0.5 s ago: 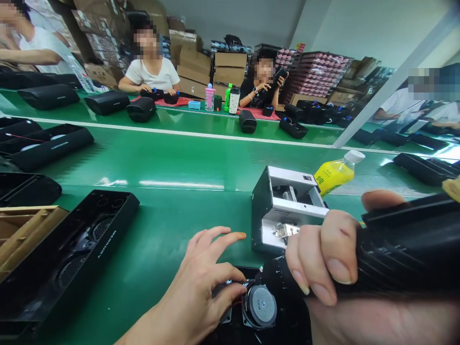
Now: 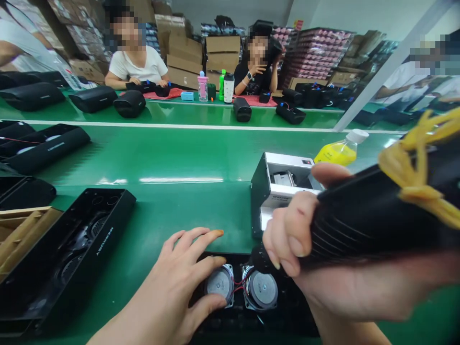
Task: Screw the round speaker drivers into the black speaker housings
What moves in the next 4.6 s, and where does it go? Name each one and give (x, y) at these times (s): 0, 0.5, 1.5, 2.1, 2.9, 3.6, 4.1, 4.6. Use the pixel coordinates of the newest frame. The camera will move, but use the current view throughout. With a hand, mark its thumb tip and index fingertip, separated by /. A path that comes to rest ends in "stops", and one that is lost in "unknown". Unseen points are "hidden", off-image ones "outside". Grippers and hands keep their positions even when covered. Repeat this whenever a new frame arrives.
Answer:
black electric screwdriver: (363, 220) (314, 200) (280, 203) (265, 227) outside outside (238, 208) (212, 211)
left hand: (222, 291)/(227, 265) (212, 299)/(228, 267) (218, 300)/(226, 272) (213, 295)/(226, 279) (210, 291)/(219, 264) (207, 277)/(200, 238) (215, 287)/(201, 239) (216, 289)/(204, 256)

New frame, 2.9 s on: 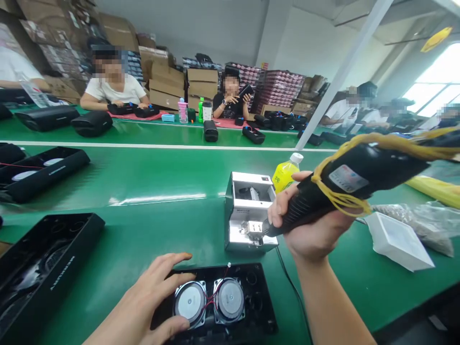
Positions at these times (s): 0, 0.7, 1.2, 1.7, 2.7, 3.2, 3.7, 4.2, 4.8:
black electric screwdriver: (334, 187) (313, 218) (183, 220) (169, 225) (162, 233) (147, 243) (149, 246) (157, 244) (311, 191)
black speaker housing with two drivers: (210, 302) (211, 306) (206, 308) (203, 311) (202, 310) (202, 310) (202, 311) (203, 311) (203, 303)
left hand: (181, 310)/(191, 280) (178, 297)/(174, 257) (186, 304)/(174, 257) (187, 306)/(176, 274) (187, 305)/(174, 283) (187, 304)/(172, 285) (182, 304)/(166, 289) (176, 306)/(174, 286) (195, 333)/(197, 271)
right hand: (365, 198)/(295, 179) (407, 220)/(303, 175) (211, 217)/(166, 201) (185, 225)/(156, 211) (182, 229)/(145, 220) (152, 247)/(136, 228) (142, 266)/(133, 247) (175, 255)/(144, 230) (344, 199)/(286, 180)

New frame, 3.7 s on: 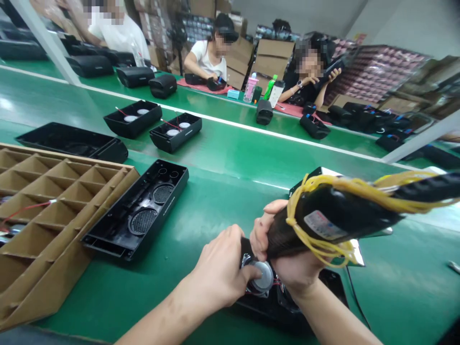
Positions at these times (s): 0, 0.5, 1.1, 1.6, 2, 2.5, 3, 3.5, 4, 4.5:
black electric screwdriver: (313, 220) (322, 222) outside outside outside (413, 285) (399, 275) (417, 324) (409, 326) outside
black speaker housing with two drivers: (277, 287) (275, 288) (268, 279) (255, 274) (243, 269) (245, 273) (246, 273) (244, 273) (243, 273) (236, 269)
left hand: (252, 271)/(242, 253) (247, 270)/(246, 253) (257, 299)/(264, 249) unknown
right hand: (325, 240)/(268, 212) (376, 245)/(286, 200) unknown

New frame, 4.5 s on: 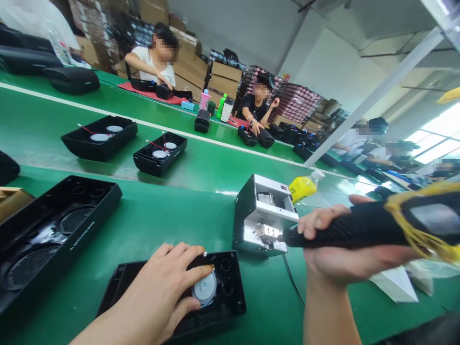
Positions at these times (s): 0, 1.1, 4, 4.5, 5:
black electric screwdriver: (370, 225) (290, 297) (347, 209) (379, 235) (280, 288)
left hand: (189, 294)/(212, 274) outside/(201, 288) unknown
right hand: (458, 257)/(352, 202) (320, 305)/(317, 314) (391, 225)/(325, 195) outside/(346, 202) (329, 308)/(271, 235)

